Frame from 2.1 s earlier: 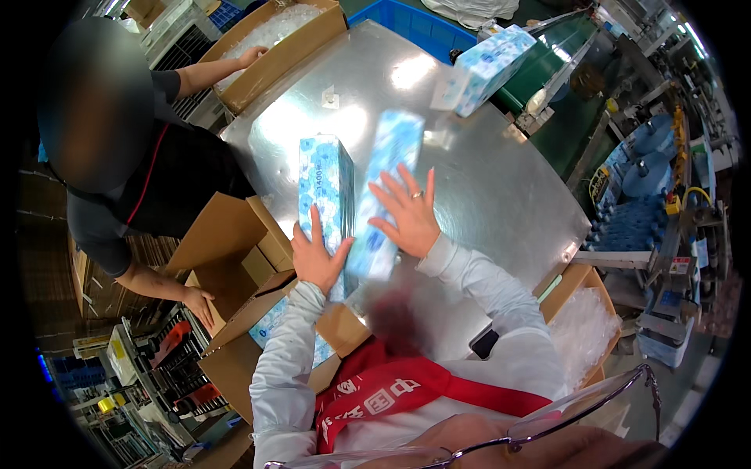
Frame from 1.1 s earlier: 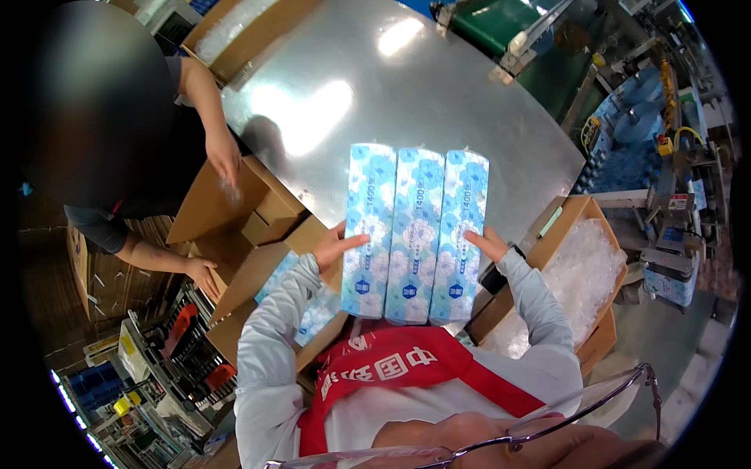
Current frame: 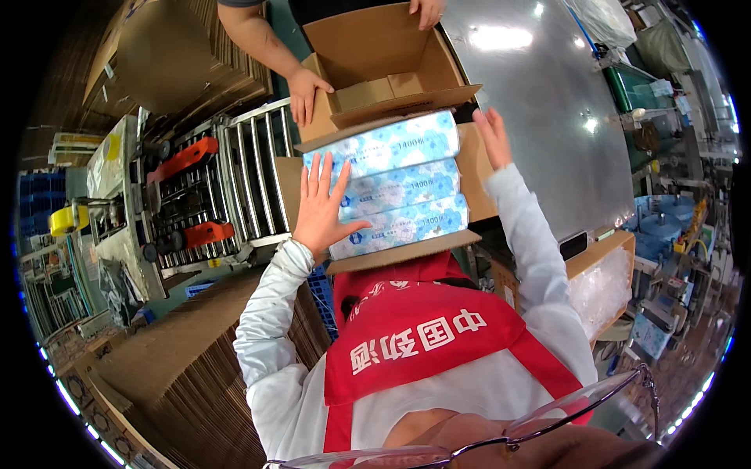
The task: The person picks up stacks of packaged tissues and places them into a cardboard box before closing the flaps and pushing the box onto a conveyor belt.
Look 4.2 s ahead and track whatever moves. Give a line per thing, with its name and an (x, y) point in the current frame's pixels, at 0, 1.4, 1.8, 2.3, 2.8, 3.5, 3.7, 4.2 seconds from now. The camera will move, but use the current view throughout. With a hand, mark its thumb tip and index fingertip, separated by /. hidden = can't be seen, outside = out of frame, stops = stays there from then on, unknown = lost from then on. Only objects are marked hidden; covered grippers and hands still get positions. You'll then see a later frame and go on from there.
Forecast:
blue floral tissue pack: (383, 144) (362, 165) hidden hidden hidden hidden hidden hidden
blue floral tissue pack: (393, 188) (371, 197) hidden hidden hidden hidden hidden hidden
blue floral tissue pack: (399, 227) (381, 231) hidden hidden hidden hidden hidden hidden
brown cardboard box: (381, 193) (373, 199) (364, 197) (284, 202) (176, 191) (160, 218) (160, 218) hidden
brown cardboard box: hidden hidden hidden hidden hidden (163, 453) (163, 453) (204, 462)
left hand: (365, 226)/(348, 165) (354, 274)/(351, 222) (333, 214)/(292, 207) (262, 183)/(227, 174) (204, 188)/(189, 180) (253, 267)/(228, 260) (131, 357)/(112, 375) (366, 418)/(308, 438)
right hand: (478, 113)/(488, 109) (400, 208)/(405, 173) (420, 206)/(416, 184) (376, 202)/(370, 205) (237, 163)/(252, 143) (452, 219)/(455, 216) (422, 205)/(424, 202) (414, 180)/(409, 170)

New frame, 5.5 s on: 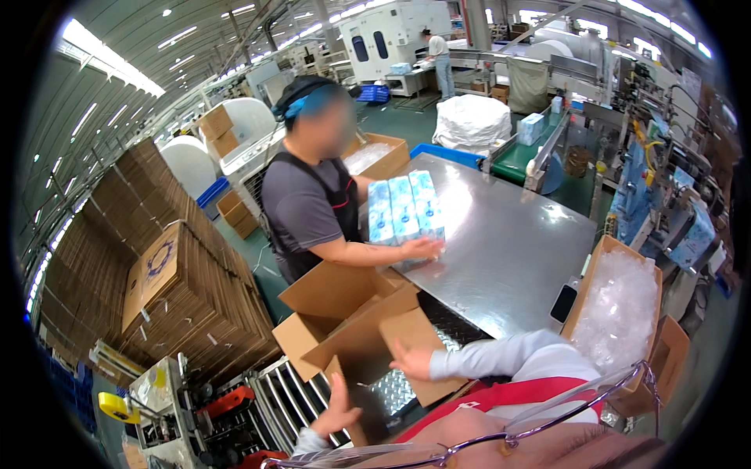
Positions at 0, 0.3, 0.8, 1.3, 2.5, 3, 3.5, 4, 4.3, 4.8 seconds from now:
brown cardboard box: (375, 358) (380, 363) (368, 386) (335, 411) (375, 393) (391, 376) (402, 368) (415, 331) stops
left hand: (361, 411)/(339, 375) (400, 409)/(373, 384) (335, 401)/(316, 383) (293, 441)/(297, 438) (318, 424)/(315, 421) (332, 402)/(324, 403) (338, 402)/(319, 407) (462, 318)/(460, 310) (475, 325)/(472, 317) (479, 327)/(477, 318)
right hand: (402, 365)/(400, 343) (398, 331)/(378, 311) (372, 322)/(377, 329) (371, 390)/(367, 384) (429, 363)/(429, 341) (459, 352)/(445, 328) (477, 308)/(471, 294) (470, 311)/(468, 294) stops

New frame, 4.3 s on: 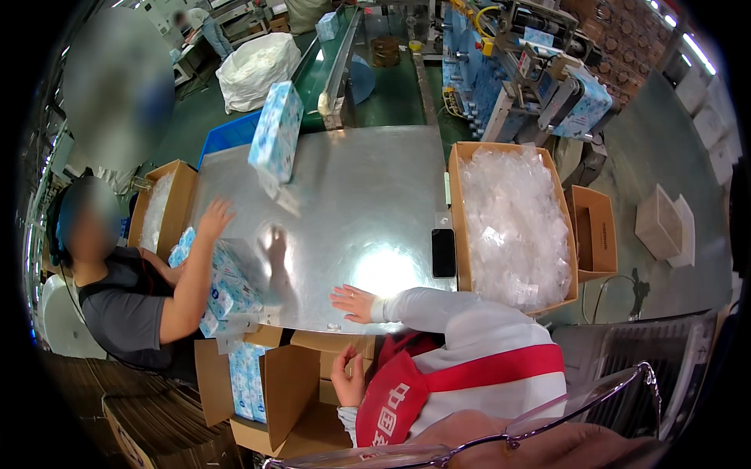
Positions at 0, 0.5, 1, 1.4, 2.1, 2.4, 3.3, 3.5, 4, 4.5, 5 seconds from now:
blue floral tissue pack: (327, 26) (327, 26) (327, 26) (327, 26) (230, 175) (215, 225) (221, 259) (225, 309) (314, 431) (359, 413) (368, 400)
blue floral tissue pack: hidden hidden (342, 13) (342, 13) (342, 13) (342, 13) (249, 128) (257, 173) (222, 311) (334, 409) (331, 404)
left hand: (359, 357)/(351, 348) (364, 359)/(356, 347) (369, 357)/(363, 346) (372, 356)/(366, 345) (353, 340)/(342, 328) (310, 312)/(283, 304) (280, 305)/(236, 300) (289, 362)/(243, 360) (350, 439)/(312, 418) (384, 411)/(366, 397) (379, 406)/(368, 401)
right hand: (347, 318)/(332, 303) (347, 316)/(333, 302) (345, 316)/(331, 302) (347, 318)/(331, 303) (248, 210)/(246, 188) (279, 291)/(267, 272) (263, 179)/(255, 173) (277, 189)/(254, 161) (234, 283)/(245, 278) (349, 397)/(326, 401) (282, 322)/(263, 313)

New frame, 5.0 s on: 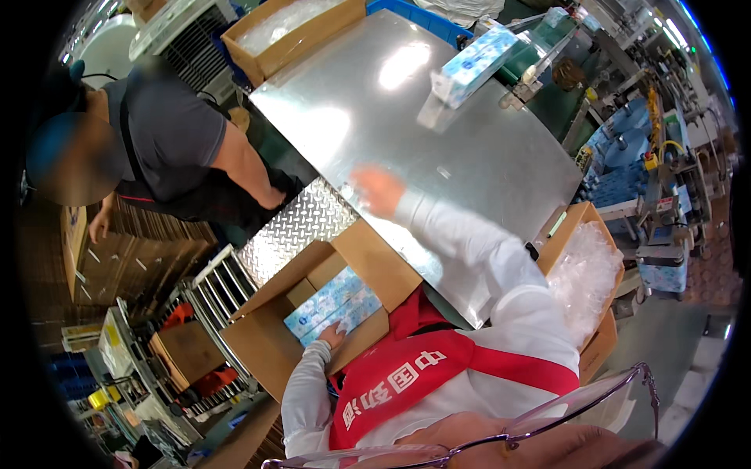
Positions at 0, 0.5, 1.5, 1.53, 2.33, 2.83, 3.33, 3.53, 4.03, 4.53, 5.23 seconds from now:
blue floral tissue pack: (475, 66) (466, 116) (294, 297) (297, 294) (303, 278) stops
blue floral tissue pack: hidden hidden hidden hidden (437, 97) (437, 97) (420, 120) (405, 138) (393, 153) (390, 160) (387, 163)
blue floral tissue pack: hidden hidden hidden hidden hidden (511, 47) (511, 47) (502, 65) (453, 139) (441, 162) (422, 162)
blue floral tissue pack: hidden hidden hidden hidden hidden hidden (581, 21) (581, 21) (581, 21) (581, 21) (479, 84)
small clear plastic piece: hidden hidden (562, 294) (563, 292) (337, 281) hidden hidden hidden hidden hidden hidden
left hand: (346, 330)/(339, 317) (389, 242)/(371, 197) (297, 324)/(301, 303) (299, 318)/(304, 296) (309, 306)/(302, 290) (285, 309)/(276, 301) (400, 201)/(384, 167) (417, 188)/(398, 151) (424, 204)/(399, 170) (419, 212)/(397, 177) (412, 181)/(366, 149)
right hand: (363, 199)/(356, 177) (405, 185)/(399, 167) (559, 295)/(562, 288) (560, 294)/(562, 288) (349, 274)/(346, 268) (346, 291)/(329, 273) (419, 175)/(383, 139) (433, 72)/(440, 57) (435, 180)/(432, 157) (397, 112)/(399, 92) (452, 100)/(459, 88)

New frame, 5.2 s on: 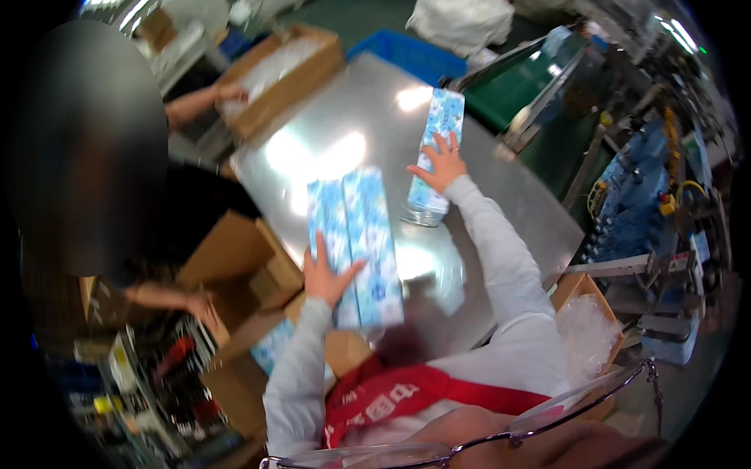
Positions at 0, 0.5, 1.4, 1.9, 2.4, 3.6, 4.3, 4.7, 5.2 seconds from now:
brown cardboard box: (279, 363) (279, 363) (293, 369) (262, 389) (262, 389) (238, 390) (206, 410) (152, 410) (142, 408)
blue floral tissue pack: (333, 250) (378, 298) (248, 370) (235, 369) (247, 356) (257, 349) hidden hidden hidden
blue floral tissue pack: (373, 246) (420, 310) (283, 376) (283, 376) (283, 376) (283, 376) hidden hidden hidden
blue floral tissue pack: (437, 152) (461, 319) (292, 403) (292, 403) (292, 403) (292, 403) hidden hidden hidden
left hand: (359, 268)/(313, 235) (379, 297)/(366, 272) (207, 360)/(208, 350) (207, 393)/(191, 381) (220, 383)/(211, 368) (280, 428)/(263, 398) (259, 374)/(233, 371) (209, 373)/(193, 363) (182, 372)/(171, 371)
right hand: (412, 170)/(425, 152) (467, 314)/(463, 317) (378, 389)/(381, 377) (264, 375)/(245, 345) (266, 362)/(229, 356) (287, 372)/(288, 334) (329, 328)/(331, 327) (241, 359)/(254, 350) (197, 355)/(205, 343)

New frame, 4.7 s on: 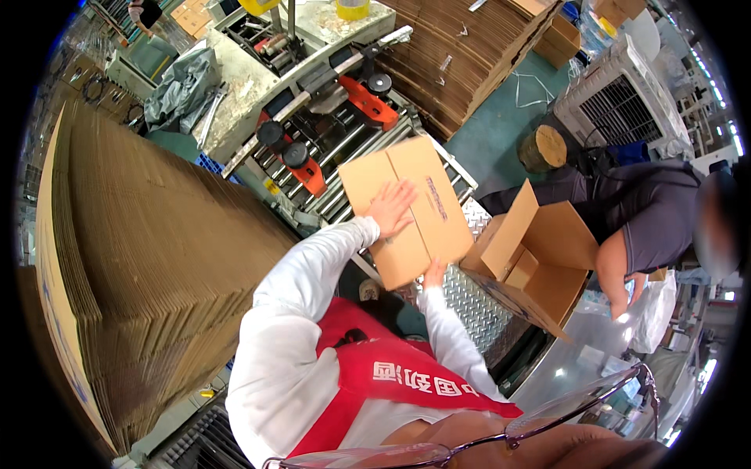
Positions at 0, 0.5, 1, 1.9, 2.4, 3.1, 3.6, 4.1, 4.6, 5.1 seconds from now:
brown cardboard box: (406, 211) (331, 123) (129, 65) (129, 65) (129, 65) (129, 65) (129, 65) (129, 65) hidden hidden
brown cardboard box: (53, 276) (53, 276) (53, 276) outside (473, 349) (495, 355) (484, 356) (425, 287) (473, 332) (464, 336)
left hand: (410, 219)/(416, 188) (367, 147)/(359, 122) (337, 294)/(336, 275) outside (461, 318)/(412, 255) (453, 375)/(495, 344) (456, 407)/(454, 382) (371, 226)/(371, 210) (429, 282)/(432, 282) (432, 301)/(433, 286)
right hand: (439, 258)/(441, 259) (403, 170)/(415, 174) (434, 340)/(435, 335) (451, 361)/(479, 334) (517, 396)/(526, 394) (489, 375)/(514, 357) (492, 377)/(505, 372) (502, 333)/(499, 330) (421, 337)/(437, 324) (498, 373)/(528, 372)

